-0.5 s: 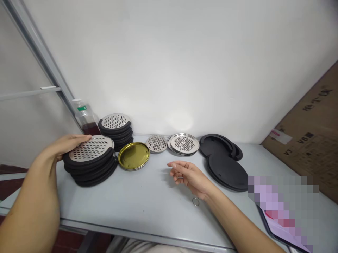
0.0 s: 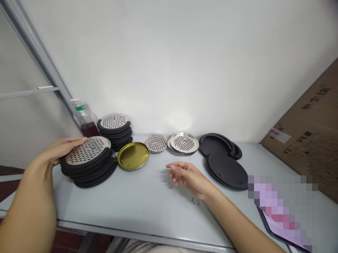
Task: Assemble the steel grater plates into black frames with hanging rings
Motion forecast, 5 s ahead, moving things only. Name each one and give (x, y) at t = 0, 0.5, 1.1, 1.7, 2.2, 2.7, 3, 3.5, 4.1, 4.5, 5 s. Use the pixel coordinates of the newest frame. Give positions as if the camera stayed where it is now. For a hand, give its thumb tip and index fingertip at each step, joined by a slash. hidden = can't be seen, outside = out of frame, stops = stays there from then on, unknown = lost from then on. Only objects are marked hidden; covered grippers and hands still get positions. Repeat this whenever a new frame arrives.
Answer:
gold metal plate: (133, 155) (133, 155) (133, 155) (133, 152) (133, 151) (133, 154) (145, 161) (167, 185) (168, 191) stops
right hand: (172, 166)/(167, 168) (172, 165)/(168, 168) (165, 199)/(165, 168) (172, 210)/(166, 170) (176, 215)/(166, 169) (177, 208)/(169, 168) (180, 178)/(173, 166) (188, 168)/(177, 163) (185, 169)/(178, 163) stops

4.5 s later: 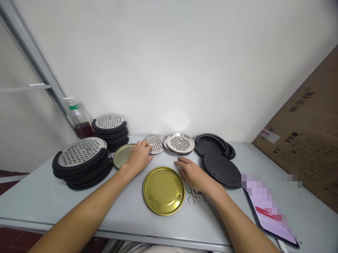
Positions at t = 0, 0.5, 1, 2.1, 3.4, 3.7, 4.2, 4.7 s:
small perforated steel disc: (154, 144) (153, 145) (153, 145) (164, 161) (163, 185) (163, 186) stops
left hand: (151, 156)/(153, 151) (152, 154)/(153, 152) (157, 152)/(156, 150) (163, 175)/(163, 172) (152, 197)/(162, 181) (152, 197)/(164, 180) (153, 198)/(166, 182) (154, 201)/(165, 183)
right hand: (181, 168)/(174, 164) (180, 169)/(174, 164) (181, 169)/(174, 164) (181, 156)/(177, 151) (173, 172)/(168, 167) (174, 174)/(168, 169) (176, 187)/(167, 173) (177, 188)/(165, 174)

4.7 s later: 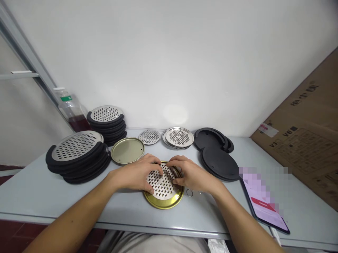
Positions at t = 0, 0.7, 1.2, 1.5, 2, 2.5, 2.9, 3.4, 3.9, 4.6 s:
left hand: (153, 194)/(164, 176) (151, 205)/(167, 161) (153, 202)/(170, 167) (155, 187)/(167, 169) (155, 187)/(165, 171) (151, 201)/(166, 172) (149, 203)/(167, 170) (149, 201)/(166, 166) (149, 203)/(164, 172) (158, 163)/(163, 164)
right hand: (175, 181)/(164, 167) (177, 184)/(166, 169) (177, 185)/(163, 170) (177, 186)/(164, 172) (178, 186)/(165, 172) (176, 186)/(166, 172) (177, 188)/(165, 172) (176, 183)/(166, 171) (176, 182)/(169, 173) (172, 175)/(165, 169)

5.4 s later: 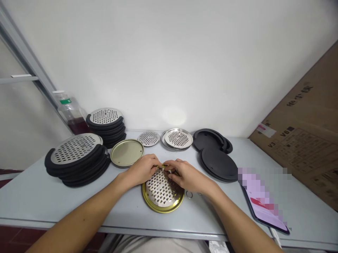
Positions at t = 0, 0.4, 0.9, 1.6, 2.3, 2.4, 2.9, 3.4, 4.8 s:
rimmed steel grater plate: (178, 138) (178, 138) (178, 138) (178, 138) (178, 138) (178, 138) (178, 134) (166, 145) (162, 182)
left hand: (156, 167)/(163, 169) (156, 166)/(163, 171) (156, 167)/(161, 173) (155, 166)/(162, 169) (154, 162)/(160, 166) (154, 162)/(160, 166) (157, 164)/(161, 165) (152, 169)/(149, 152) (144, 201)/(156, 159)
right hand: (171, 174)/(162, 166) (172, 175)/(163, 167) (173, 175)/(164, 168) (171, 172)/(163, 168) (183, 150)/(178, 149) (183, 149)/(179, 149) (185, 145)/(181, 144) (183, 150)/(184, 148) (184, 198)/(173, 173)

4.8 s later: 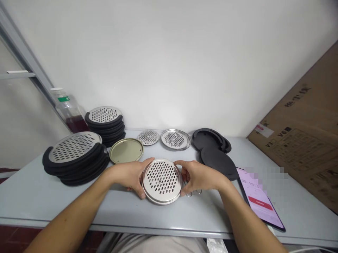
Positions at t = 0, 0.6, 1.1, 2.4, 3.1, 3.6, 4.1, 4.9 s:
round black frame: (219, 163) (219, 163) (219, 163) (219, 163) (221, 163) (219, 164) (201, 168) (174, 175)
left hand: (144, 200)/(156, 158) (145, 200)/(155, 158) (154, 194)/(161, 156) (154, 198)/(163, 160) unknown
right hand: (183, 197)/(173, 172) (183, 195)/(174, 171) (181, 198)/(169, 164) (177, 199)/(169, 171) (198, 158)/(196, 155) (204, 165)/(191, 158) (187, 165)/(174, 158) (172, 162)/(167, 153)

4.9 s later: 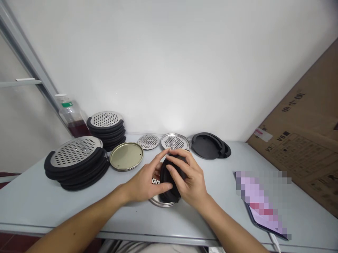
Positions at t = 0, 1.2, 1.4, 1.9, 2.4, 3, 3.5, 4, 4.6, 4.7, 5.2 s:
rimmed steel grater plate: (159, 190) (174, 197) (176, 198) (181, 181) (186, 177) (187, 174) (179, 179) (174, 181) stops
round black frame: (172, 179) (159, 183) (159, 183) (159, 182) (157, 184) (153, 190) (158, 183) (164, 180) stops
left hand: (173, 187)/(169, 150) (145, 206)/(148, 181) (146, 203)/(142, 187) (146, 198)/(141, 186) (144, 203)/(140, 190) (138, 209)/(134, 195) (150, 201)/(151, 173) (161, 200)/(163, 173) (161, 199)/(161, 171) (161, 200)/(160, 171) (159, 198)/(156, 164)
right hand: (171, 167)/(166, 157) (163, 211)/(171, 163) (169, 209)/(173, 163) (182, 207)/(183, 166) (189, 200)/(192, 165) (185, 195)/(190, 163) (183, 206)/(183, 167) (178, 214)/(179, 167) (181, 212)/(178, 166) (186, 201)/(183, 167) (187, 196)/(184, 165)

